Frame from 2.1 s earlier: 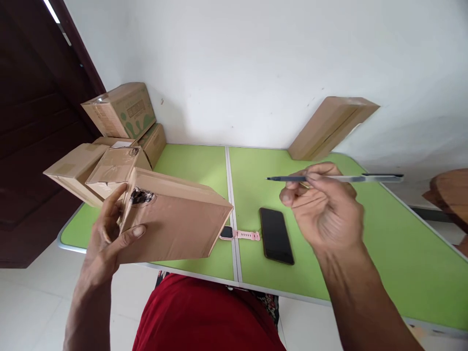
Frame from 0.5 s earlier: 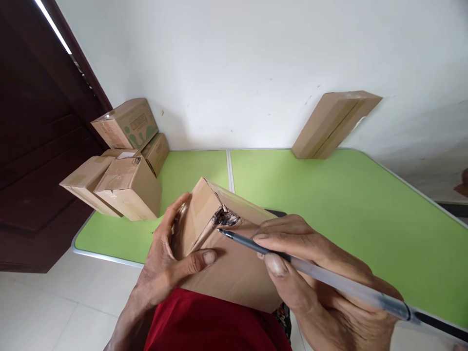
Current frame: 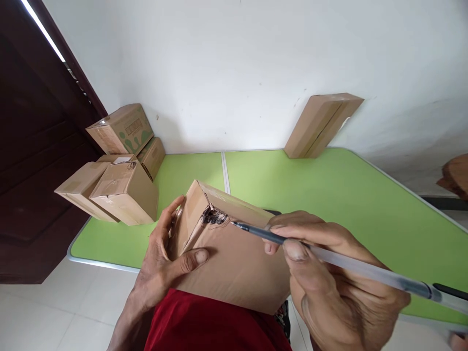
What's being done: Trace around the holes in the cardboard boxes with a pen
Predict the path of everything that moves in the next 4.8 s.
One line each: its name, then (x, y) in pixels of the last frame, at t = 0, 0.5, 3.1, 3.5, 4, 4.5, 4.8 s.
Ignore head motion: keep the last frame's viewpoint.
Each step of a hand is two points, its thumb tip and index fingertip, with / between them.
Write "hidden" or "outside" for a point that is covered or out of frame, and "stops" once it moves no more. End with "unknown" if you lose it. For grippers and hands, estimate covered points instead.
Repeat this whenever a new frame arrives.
cardboard box with a small corner hole: (228, 250) (185, 229) hidden (163, 223) (189, 228) (199, 228) (198, 226)
black and clear pen: (347, 263) (260, 198) (246, 197) stops
smartphone: (273, 213) (273, 213) (185, 240) (191, 245) (260, 252) (273, 240) (273, 241)
left hand: (209, 247)/(186, 199) (159, 225)/(142, 196) unknown
right hand: (282, 239)/(277, 234) (263, 196)/(248, 191) (220, 222)/(182, 235) (225, 229)/(185, 240) (283, 236)/(246, 239) (279, 232)/(274, 243) (281, 235)/(277, 245)

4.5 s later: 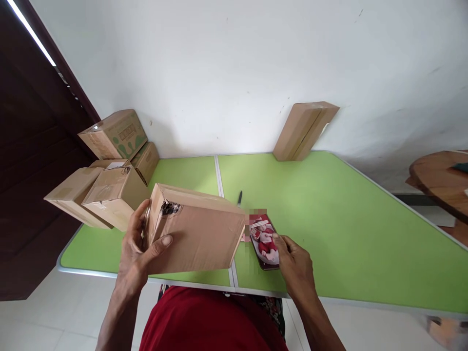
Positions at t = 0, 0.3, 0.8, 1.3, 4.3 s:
cardboard box with a small corner hole: (195, 230) (194, 228) (189, 224) (190, 224) (349, 134)
left hand: (170, 231)/(150, 201) (169, 230)/(148, 200) (163, 229)/(143, 198) (169, 228)/(146, 197) (271, 170)/(266, 169)
right hand: (271, 232)/(266, 243) (273, 235)/(269, 245) (275, 242)/(274, 244) (236, 238)/(250, 213) (335, 173)/(345, 171)

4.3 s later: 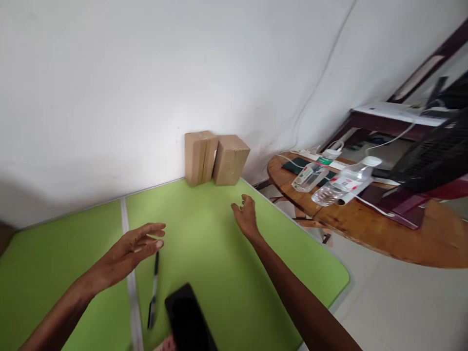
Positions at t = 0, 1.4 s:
right hand: (232, 197)/(237, 191) outside

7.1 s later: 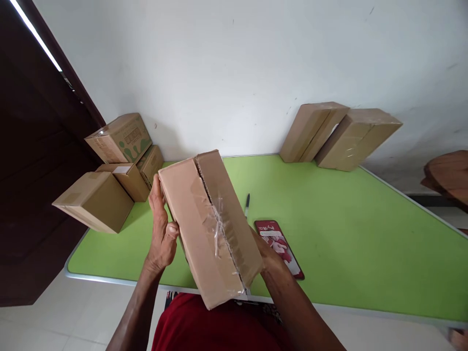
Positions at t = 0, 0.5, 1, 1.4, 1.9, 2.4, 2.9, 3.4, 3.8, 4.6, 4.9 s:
taped cardboard box with a torn corner: (211, 228) (182, 220) (202, 223) (208, 223) (223, 246) (220, 254) (216, 255) (206, 253) (208, 253) (210, 253) (213, 252)
left hand: (171, 223)/(161, 176) (135, 196)/(155, 197) (163, 209)/(169, 199) (164, 204)/(187, 197) (206, 229)/(201, 206) (213, 246)/(203, 218) (213, 237)/(207, 216) (194, 238)/(196, 224) (202, 235)/(205, 216) (224, 263)/(202, 214) (229, 297)/(211, 225)

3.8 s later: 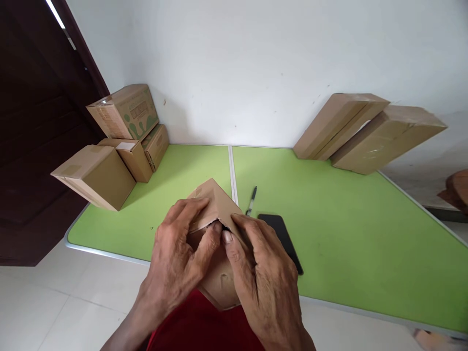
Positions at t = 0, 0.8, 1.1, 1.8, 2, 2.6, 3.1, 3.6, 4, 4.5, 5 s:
taped cardboard box with a torn corner: (216, 242) (218, 242) (220, 241) (145, 201) (153, 204) (206, 209) (224, 220) stops
black and clear pen: (251, 202) (251, 202) (251, 202) (251, 202) (251, 202) (247, 198) (342, 180) (309, 221) (308, 219) (324, 218) (361, 229)
left hand: (212, 223)/(215, 203) (232, 253)/(214, 200) (229, 284)/(222, 213) (159, 229)/(109, 166) (163, 233)/(118, 169) (204, 239)/(197, 177) (212, 255)/(216, 198) (215, 259)/(225, 215) (216, 259)/(227, 214) (215, 255)/(221, 211) (215, 254)/(221, 211)
right hand: (229, 234)/(228, 222) (238, 227)/(227, 213) (235, 224)/(223, 218) (232, 239)/(219, 231) (229, 237)/(222, 230) (252, 204)/(244, 204) (314, 181)/(322, 182) (259, 209)/(255, 203) (255, 206)/(251, 200) (266, 210)/(260, 207) (290, 206)/(284, 204)

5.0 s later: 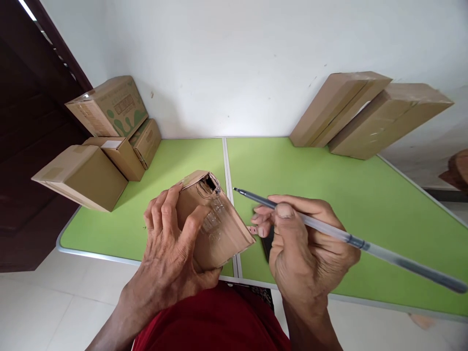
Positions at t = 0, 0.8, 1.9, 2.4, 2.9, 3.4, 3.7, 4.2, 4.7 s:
taped cardboard box with a torn corner: (212, 221) (190, 211) (197, 220) (204, 225) (183, 209) (186, 202) (189, 206) (196, 224) (184, 213)
black and clear pen: hidden (231, 195) (215, 188) stops
smartphone: (267, 244) (267, 244) (280, 252) hidden hidden hidden hidden (351, 262) (287, 243)
left hand: (205, 254)/(207, 209) (193, 239)/(182, 196) (196, 246)/(187, 204) (201, 257)/(200, 216) (192, 258)/(200, 220) (197, 259)/(205, 211) (197, 258)/(204, 215) (199, 248)/(194, 207) (189, 234)/(184, 193)
right hand: (277, 202)/(271, 200) (229, 206)/(222, 204) (270, 251)/(267, 245) (371, 227)/(248, 230) (257, 218)/(196, 240) (275, 237)/(207, 230) (300, 256)/(218, 246) (317, 228)/(276, 233) (281, 231)/(278, 235)

